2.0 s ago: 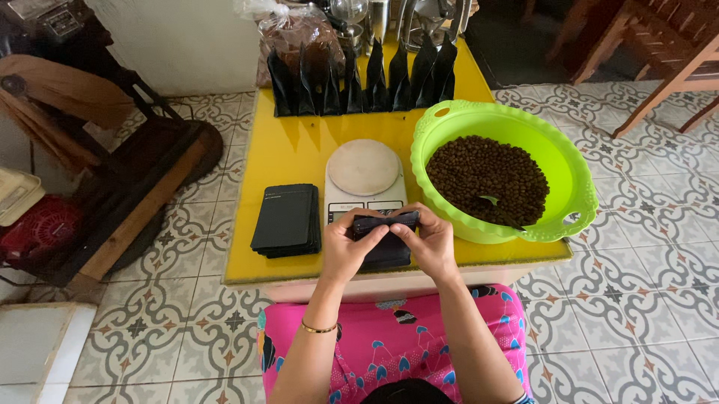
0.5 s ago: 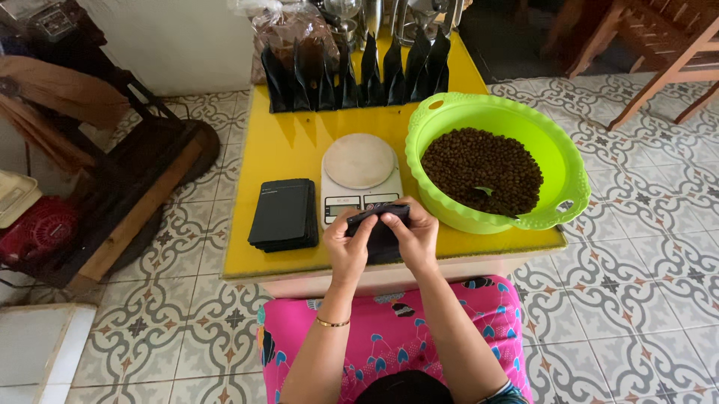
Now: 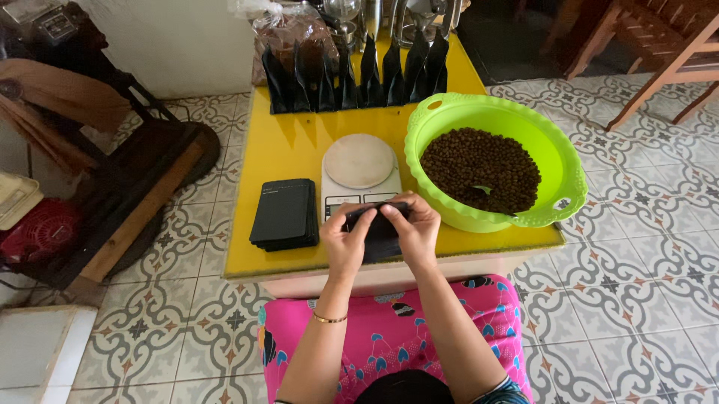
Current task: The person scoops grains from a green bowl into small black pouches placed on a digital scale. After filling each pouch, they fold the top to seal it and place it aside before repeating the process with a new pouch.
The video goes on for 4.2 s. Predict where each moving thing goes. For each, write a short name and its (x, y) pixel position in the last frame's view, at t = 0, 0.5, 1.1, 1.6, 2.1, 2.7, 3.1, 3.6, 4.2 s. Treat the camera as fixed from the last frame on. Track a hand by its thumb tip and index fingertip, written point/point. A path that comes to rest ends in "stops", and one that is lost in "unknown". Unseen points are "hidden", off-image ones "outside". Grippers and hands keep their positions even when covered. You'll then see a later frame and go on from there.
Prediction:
black pouch: (379, 230) (376, 225) (377, 227) (370, 235) (246, 138) (229, 104) (311, 109) stops
black pouch: (282, 211) (282, 211) (282, 211) (282, 211) (282, 211) (282, 211) (282, 211) (282, 211) (391, 221)
left hand: (375, 209)/(372, 205) (373, 216)/(370, 221) (367, 223)/(365, 220) (378, 257)/(357, 231) (366, 237)/(361, 228) (368, 259)/(369, 242) (373, 249)/(369, 244) (389, 252)/(384, 250) (389, 274)/(384, 256)
right hand: (382, 205)/(388, 203) (381, 212)/(383, 212) (377, 234)/(386, 214) (386, 225)/(392, 224) (295, 111)/(301, 110) (273, 95)/(277, 78) (256, 111)/(283, 76) (300, 253)/(301, 208) (403, 257)/(395, 233)

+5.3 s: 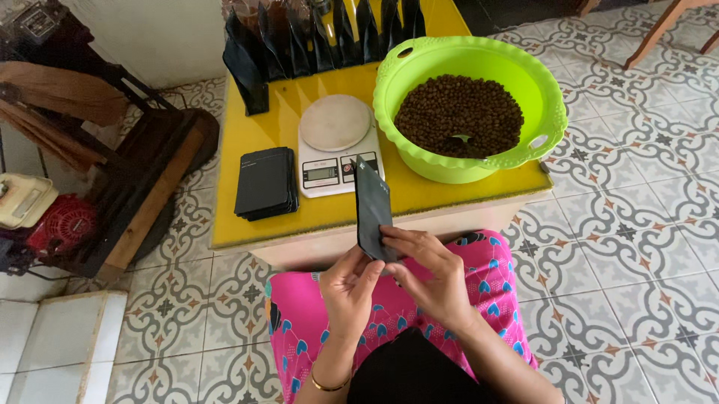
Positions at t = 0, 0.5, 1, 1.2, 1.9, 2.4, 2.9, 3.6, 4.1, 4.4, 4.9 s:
black pouch: (374, 211) (370, 216) (360, 224) (373, 217) (391, 227) (383, 250) (360, 250) (359, 251) (388, 275) (382, 275) (385, 254)
left hand: (380, 261)/(379, 240) (367, 261)/(339, 230) (364, 250)/(355, 250) (365, 244)/(366, 254) (420, 293)/(419, 289) (357, 243)/(344, 230) (318, 237)/(312, 253) (314, 252)/(312, 240) (341, 261)/(340, 267) (328, 265)/(329, 266) (331, 256)/(330, 258)
right hand: (386, 267)/(385, 239) (389, 251)/(383, 244) (392, 258)/(382, 257) (399, 256)/(386, 246) (410, 260)/(407, 262) (406, 279)/(392, 249) (378, 280)/(371, 253) (435, 272)/(390, 249) (414, 275)/(375, 260) (411, 300)/(384, 264) (405, 267)/(401, 247)

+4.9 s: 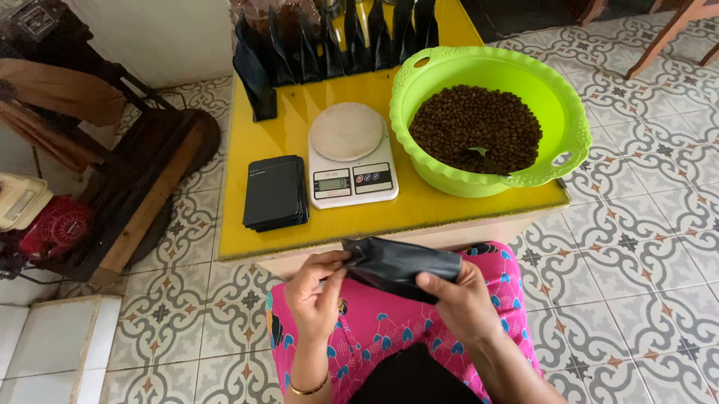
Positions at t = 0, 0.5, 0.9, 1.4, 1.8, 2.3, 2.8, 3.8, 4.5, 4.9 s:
black pouch: (400, 267) (384, 261) (391, 241) (391, 213) (383, 208) (374, 205) (379, 192) (385, 186) (376, 184) (376, 186)
metal spoon: (489, 159) (489, 159) (489, 159) (489, 159) (489, 159) (530, 120) (513, 158) (476, 149) (488, 126) (483, 151)
left hand: (342, 268)/(341, 270) (343, 270)/(337, 274) (398, 269)/(373, 206) (404, 242)/(387, 190) (392, 230)/(370, 183) (387, 227)/(364, 182) (384, 215)/(359, 168) (388, 212)/(359, 168) (381, 211)/(348, 171) (380, 211)/(351, 171)
right hand: (420, 281)/(415, 259) (408, 310)/(431, 308) (414, 283)/(404, 262) (401, 258)/(386, 210) (497, 180)/(481, 171) (552, 107)/(541, 101) (533, 139)/(523, 138) (528, 126)/(519, 117) (535, 116)/(515, 110) (507, 136)/(489, 139)

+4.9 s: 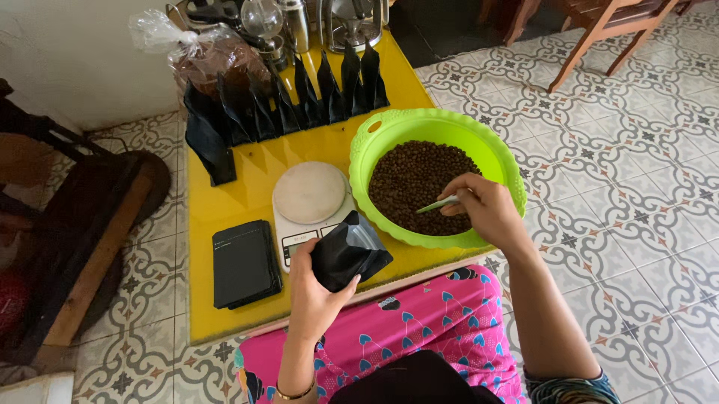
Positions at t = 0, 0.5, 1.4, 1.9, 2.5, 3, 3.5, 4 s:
metal spoon: (440, 203) (457, 196) (419, 220) (426, 209) (446, 209) (458, 198) (437, 210) (406, 233)
right hand: (461, 193)/(445, 197) (506, 187)/(492, 185) (462, 202)/(446, 201) (482, 213)/(466, 206) (473, 199)/(460, 197) (510, 192)/(501, 189) (488, 194)/(477, 188) (455, 231)/(428, 230)

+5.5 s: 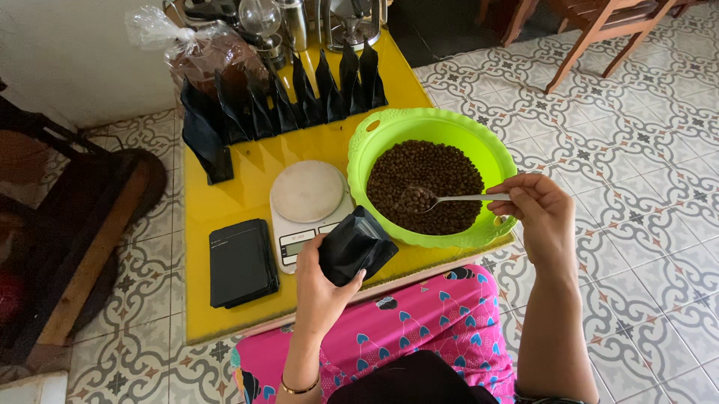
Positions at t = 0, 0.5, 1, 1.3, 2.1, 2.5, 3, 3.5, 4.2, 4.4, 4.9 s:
black pouch: (355, 247) (357, 247) (351, 248) (352, 249) (356, 248) (355, 249) (339, 243) (293, 168) (299, 177) stops
metal spoon: (457, 199) (420, 219) (434, 193) (432, 197) (453, 197) (431, 212) (379, 238) (431, 210) (442, 203) (434, 182) (422, 192)
left hand: (361, 272)/(328, 236) (362, 273)/(330, 237) (358, 273)/(325, 238) (357, 274)/(323, 238) (361, 274)/(328, 239) (360, 275)/(328, 239) (357, 270)/(313, 233) (312, 184)/(277, 150) (316, 205)/(294, 170) (323, 211)/(282, 161) (311, 240)/(303, 243)
right hand: (513, 189)/(503, 186) (463, 204)/(453, 199) (483, 196)/(467, 189) (458, 194)/(441, 192) (506, 189)/(495, 184) (485, 194)/(472, 190) (427, 243)/(396, 245) (496, 217)/(480, 217) (491, 209)/(480, 204) (468, 182)/(455, 181) (444, 184)/(430, 180)

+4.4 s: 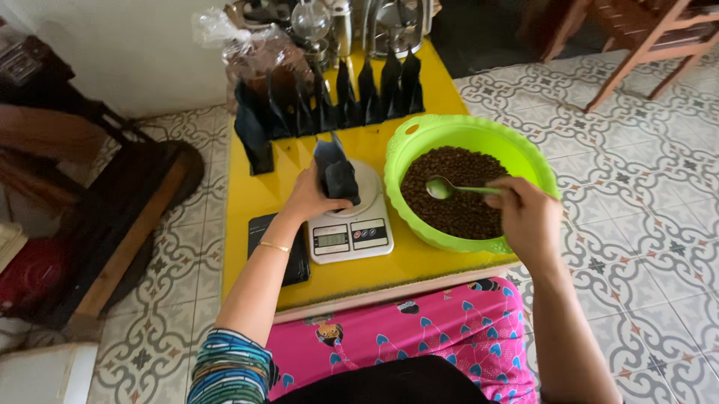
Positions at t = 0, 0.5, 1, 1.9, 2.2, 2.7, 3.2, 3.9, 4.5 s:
metal spoon: (470, 189) (456, 199) (473, 184) (394, 134) (370, 131) (386, 142) (446, 204) (464, 185) (414, 145)
left hand: (356, 210)/(320, 160) (344, 235)/(336, 238) (361, 275)/(350, 292) (356, 272)/(352, 292) stops
right hand: (505, 190)/(491, 189) (478, 192)/(465, 188) (520, 179)/(512, 174) (445, 117)/(434, 114) (416, 113)/(404, 111) (435, 147)/(416, 142) (470, 200)/(458, 201) (514, 184)/(505, 177) (471, 135)/(460, 129)

